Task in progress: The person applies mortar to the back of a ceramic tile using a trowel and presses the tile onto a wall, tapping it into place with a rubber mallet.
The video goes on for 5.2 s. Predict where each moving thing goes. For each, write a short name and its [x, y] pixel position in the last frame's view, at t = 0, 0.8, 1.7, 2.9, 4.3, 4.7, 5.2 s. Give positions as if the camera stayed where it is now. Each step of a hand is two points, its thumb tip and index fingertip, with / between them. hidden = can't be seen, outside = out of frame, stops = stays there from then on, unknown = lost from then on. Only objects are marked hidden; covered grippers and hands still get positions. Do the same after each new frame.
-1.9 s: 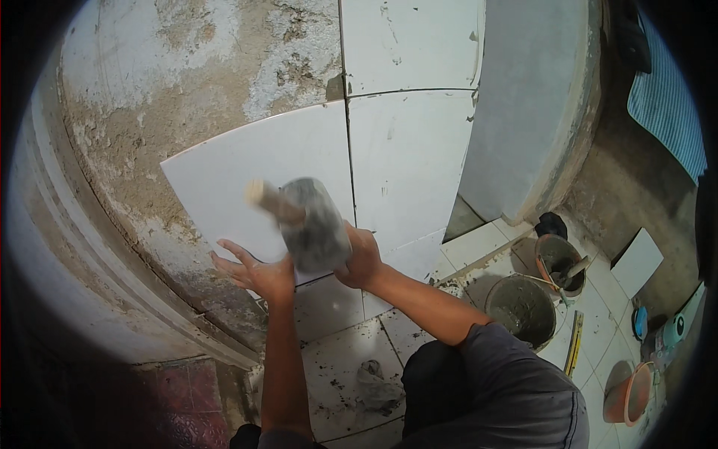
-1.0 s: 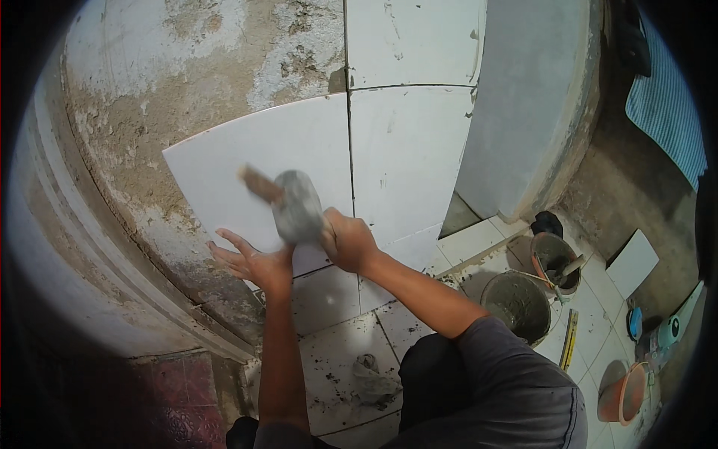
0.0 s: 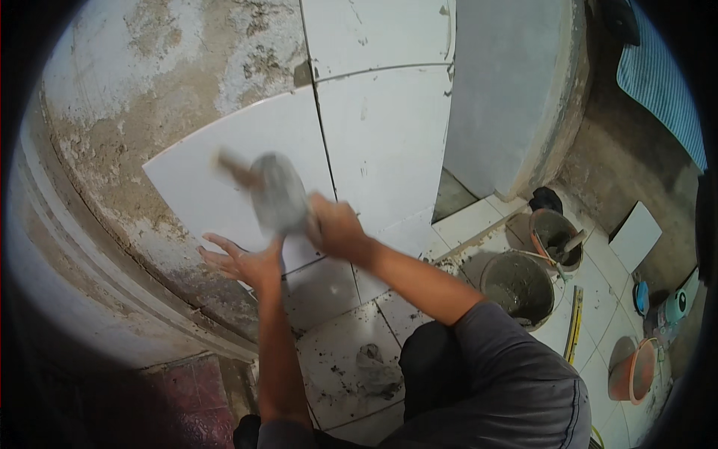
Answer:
rubber mallet with wooden handle: [279, 195] [383, 340] stops
large white ceramic tile with mortar on its back: [247, 189] [258, 194] [251, 201] [255, 194] [251, 201] [257, 200] [251, 211]
left hand: [279, 230]/[204, 236] [210, 223]/[203, 238] [222, 224]/[213, 238] [207, 217]/[202, 225] [192, 140]/[165, 136] [212, 223]/[203, 235] [240, 254]/[227, 269]
right hand: [305, 218]/[309, 211] [396, 307]/[403, 305] [242, 142]/[246, 98] [269, 187]/[284, 176] [319, 189]/[331, 175] [309, 177]/[325, 155] [238, 106]/[257, 94]

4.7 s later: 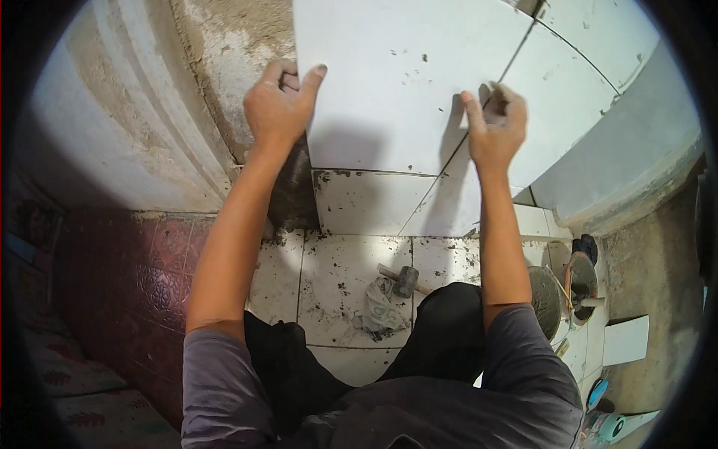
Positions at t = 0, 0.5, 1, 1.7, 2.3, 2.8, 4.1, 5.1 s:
large white ceramic tile with mortar on its back: [395, 79] [382, 85] [381, 90] [384, 67] [420, 60] [390, 85] [403, 100] [440, 167]
left hand: [323, 75]/[299, 84] [327, 125]/[301, 135] [332, 127]/[302, 134] [313, 124]/[291, 121] [339, 13]/[347, 43] [332, 49]/[337, 73] [341, 73]/[350, 91] [273, 170]/[296, 179]
right hand: [464, 90]/[491, 82] outside outside [430, 17]/[474, 5] [465, 60]/[459, 84] [451, 56]/[439, 84] [463, 79]/[453, 90] [539, 240]/[483, 247]

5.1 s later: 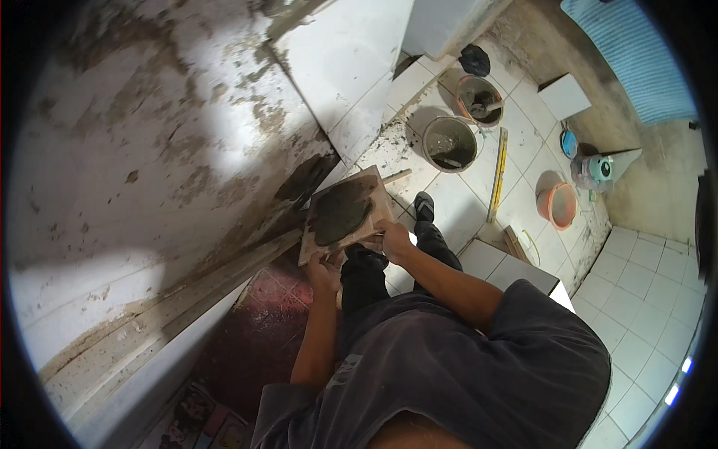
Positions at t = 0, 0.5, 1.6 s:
large white ceramic tile with mortar on its back: [346, 213] [364, 201] [440, 176]
left hand: [320, 250]/[322, 243] [343, 245]/[340, 234] [420, 193]/[430, 191]
right hand: [376, 223]/[369, 224] [392, 216]/[386, 219] [456, 218]/[450, 216]

